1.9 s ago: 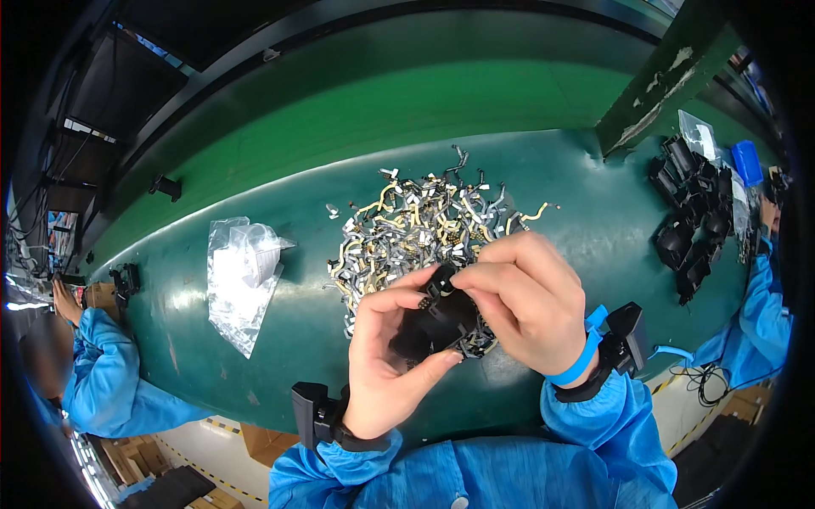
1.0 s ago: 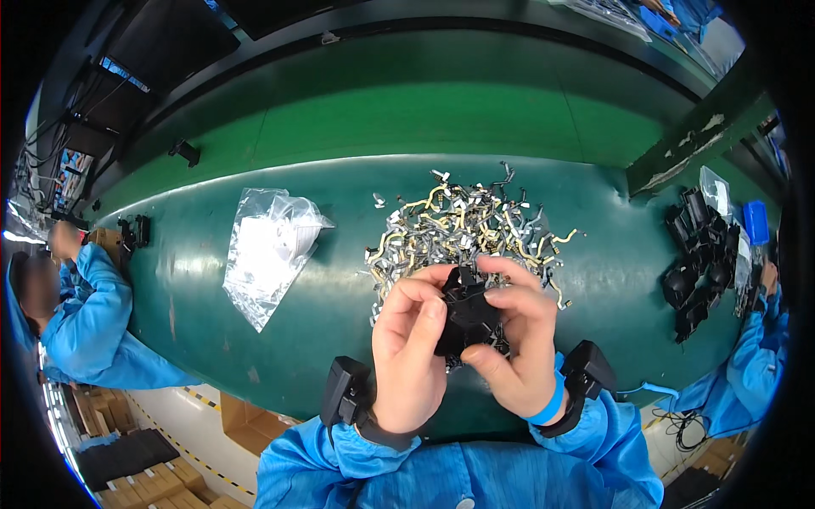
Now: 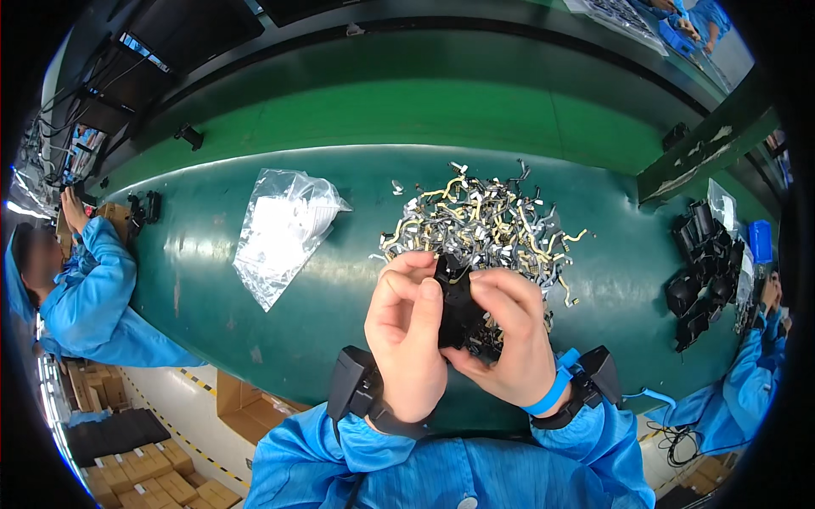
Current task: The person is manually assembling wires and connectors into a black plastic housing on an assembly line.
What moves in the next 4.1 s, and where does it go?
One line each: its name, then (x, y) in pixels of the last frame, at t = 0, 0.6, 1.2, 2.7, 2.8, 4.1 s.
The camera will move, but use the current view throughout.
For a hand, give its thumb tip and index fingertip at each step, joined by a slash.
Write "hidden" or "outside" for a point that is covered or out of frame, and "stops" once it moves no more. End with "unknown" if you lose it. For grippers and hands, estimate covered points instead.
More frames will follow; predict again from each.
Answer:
black plastic housing: (457, 303) (464, 311) (463, 305) (462, 323) (466, 320) (459, 287)
left hand: (427, 285)/(432, 304) (431, 297)/(427, 316) (455, 318)/(445, 315) (419, 311)/(409, 305) (418, 311)/(408, 304) (434, 292)/(435, 278)
right hand: (450, 346)/(467, 291) (453, 351)/(466, 274) (456, 355)/(470, 289) (450, 358)/(451, 299) (448, 359)/(450, 301) (461, 351)/(467, 285)

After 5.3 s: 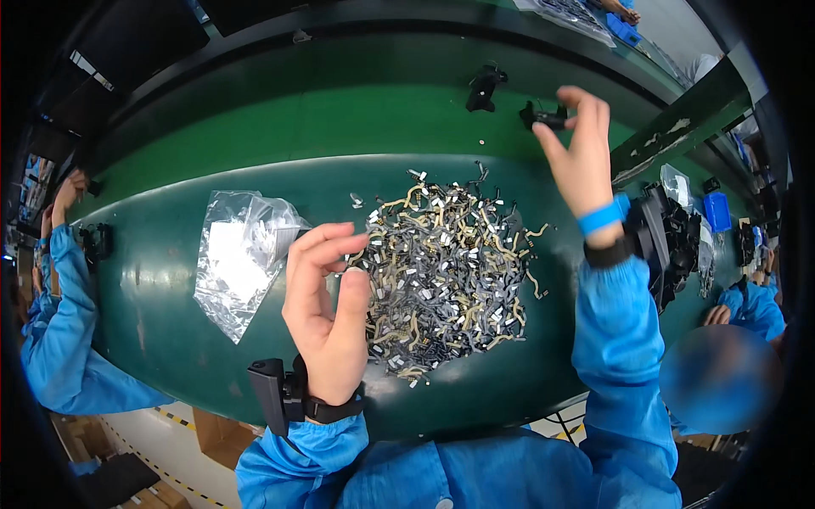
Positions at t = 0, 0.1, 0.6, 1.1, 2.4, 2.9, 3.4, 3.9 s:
black plastic housing: (544, 117) (327, 109) stops
thin black and gold flex cable: hidden hidden (481, 259) (450, 285) (428, 290) (438, 292) (454, 300) (475, 290)
left hand: (362, 272)/(358, 240) (358, 275)/(355, 244) (392, 276)/(391, 257) (441, 296)/(431, 272) (415, 287)/(414, 280) (420, 299)/(415, 286) (439, 309)/(436, 294) (436, 301)/(438, 291)
right hand: (535, 134)/(555, 104) (515, 195)/(524, 177) (477, 265)/(484, 253) (460, 290)/(455, 273) (482, 267)/(478, 247) (453, 305)/(455, 282) (468, 310)/(474, 301) (457, 310)/(460, 299)

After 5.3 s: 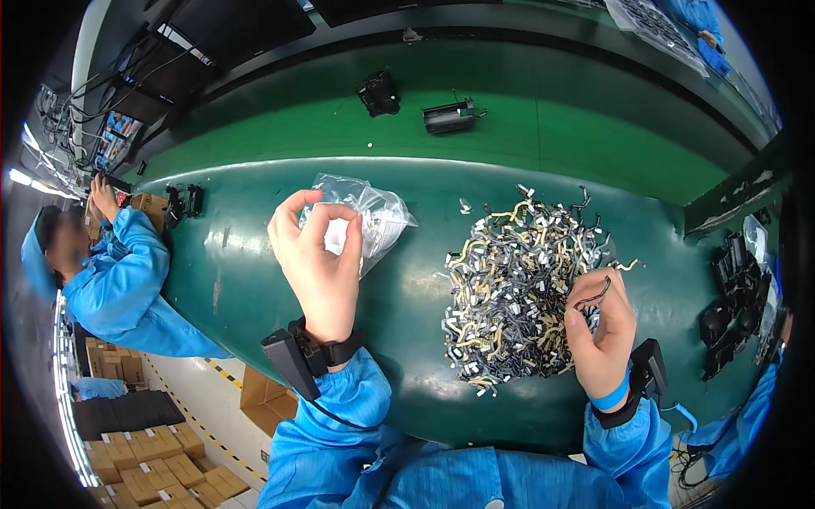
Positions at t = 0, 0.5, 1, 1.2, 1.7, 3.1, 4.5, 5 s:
black plastic housing: (714, 322) (714, 322) (714, 322) (714, 322) (714, 322) (690, 325) (597, 302) (596, 296)
thin black and gold flex cable: (595, 295) (569, 312) (538, 321) hidden hidden (484, 304) (590, 279) (593, 283)
left hand: (349, 219)/(343, 217) (533, 341)/(552, 324) (518, 340)/(531, 337) (499, 329)/(513, 327) (478, 309)/(485, 310) (481, 304)/(480, 300) (542, 336)/(571, 308) (543, 348)/(569, 312)
right hand: (569, 315)/(576, 310) (568, 325)/(562, 334) (547, 331)/(529, 344) (592, 320)/(593, 323) (756, 268)/(758, 263) (669, 355)/(713, 313) (555, 341)/(628, 280) (553, 339)/(628, 276)

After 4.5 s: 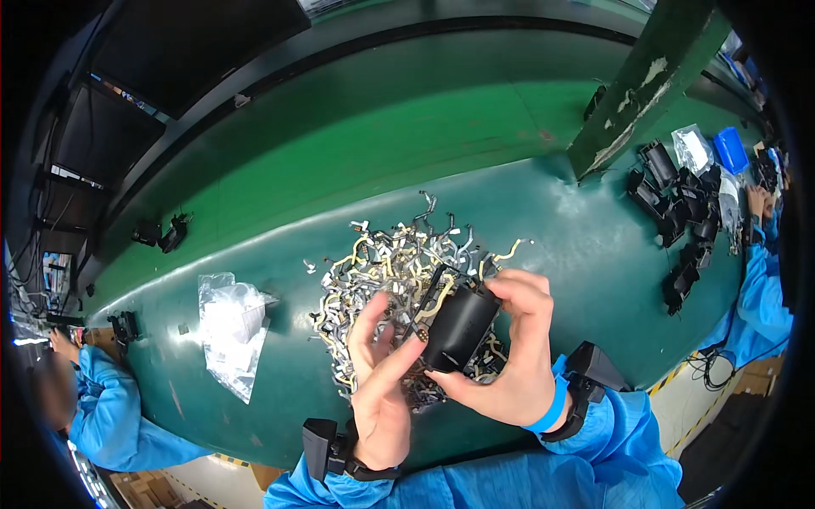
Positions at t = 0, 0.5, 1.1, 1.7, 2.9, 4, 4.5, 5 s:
black plastic housing: (456, 323) (452, 318) (432, 330) (407, 356) (417, 352) (424, 345) (427, 358) (439, 364)
thin black and gold flex cable: (436, 304) (441, 307) (410, 322) (372, 353) (393, 343) (422, 323) (451, 350) (443, 344)
left hand: (390, 387)/(427, 340) (388, 401)/(431, 342) (381, 390)/(393, 352) (380, 346)/(347, 368) (393, 348)/(350, 363) (449, 377)/(410, 335) (455, 379)/(416, 353) (458, 395)/(414, 354)
right hand: (439, 368)/(490, 284) (435, 367)/(488, 280) (434, 376)/(458, 295) (415, 391)/(421, 335) (425, 379)/(405, 342) (432, 371)/(423, 331) (471, 357)/(465, 327) (475, 343)/(473, 333)

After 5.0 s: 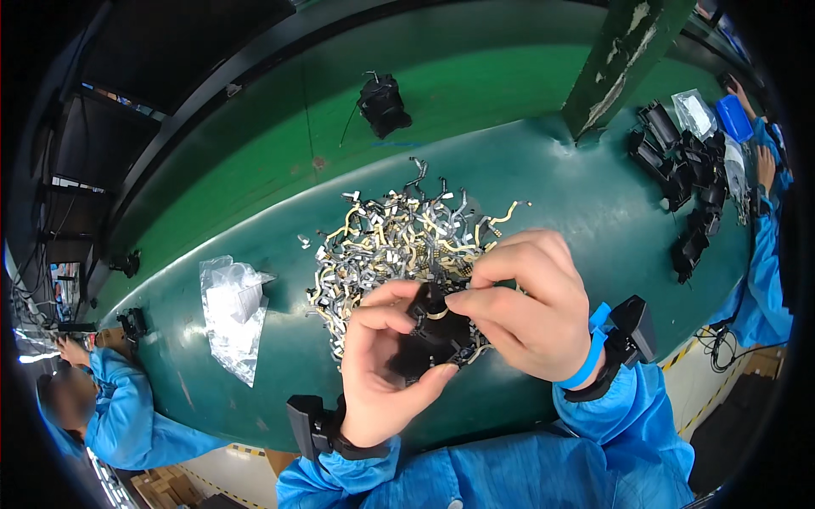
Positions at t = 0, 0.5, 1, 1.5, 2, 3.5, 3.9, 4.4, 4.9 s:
black plastic housing: (433, 333) (428, 348) (400, 342) (400, 340) (402, 346) (384, 348) (396, 348) (390, 352) (382, 348)
thin black and gold flex cable: (438, 313) (435, 312) (429, 313) (415, 323) (410, 335) (404, 322) (415, 320) (405, 327) (405, 326)
left hand: (456, 367)/(408, 324) (415, 381)/(419, 297) (445, 377)/(400, 320) (432, 357)/(405, 326) (404, 337)/(397, 352) (390, 331)/(384, 327) (390, 332)/(366, 310) (395, 338)/(381, 330) (398, 340)/(387, 337)
right hand: (472, 311)/(467, 300) (479, 323)/(454, 314) (483, 336)/(457, 323) (447, 362)/(432, 305) (438, 381)/(426, 329) (433, 362)/(408, 321) (435, 369)/(414, 324) (433, 374)/(409, 325) (438, 369)/(400, 321)

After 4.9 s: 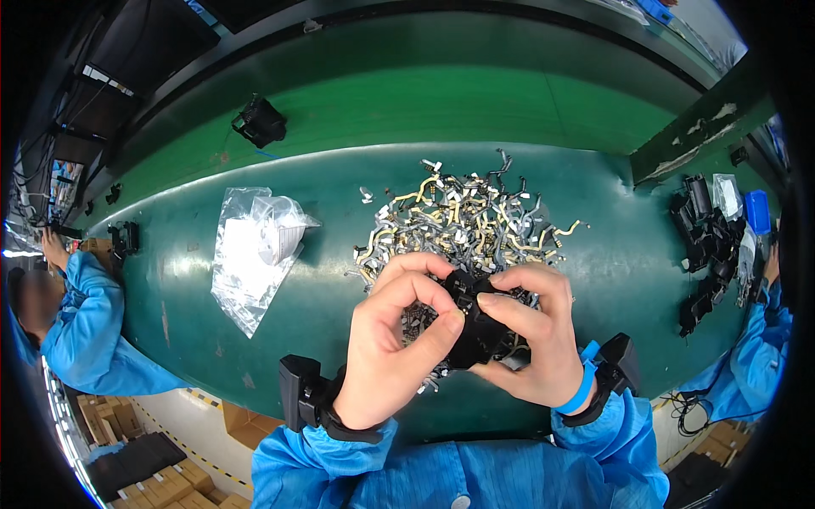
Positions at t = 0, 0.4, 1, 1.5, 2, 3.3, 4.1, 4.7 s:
black plastic housing: (478, 321) (479, 320) (497, 314) (505, 319) (475, 350) (513, 83) stops
thin black and gold flex cable: hidden hidden hidden hidden hidden (517, 228) (476, 323) (489, 294)
left hand: (457, 320)/(450, 314) (445, 311)/(440, 301) (453, 312)/(465, 299) (450, 322)/(467, 300) (450, 329)/(450, 311) (406, 274)/(399, 239) (465, 322)/(466, 310) (456, 310)/(461, 301)
right hand: (475, 359)/(478, 300) (479, 352)/(476, 301) (483, 349)/(485, 293) (482, 350)/(488, 302) (471, 373)/(469, 329) (524, 233)/(529, 226) (484, 324)/(492, 313) (479, 322)/(488, 308)

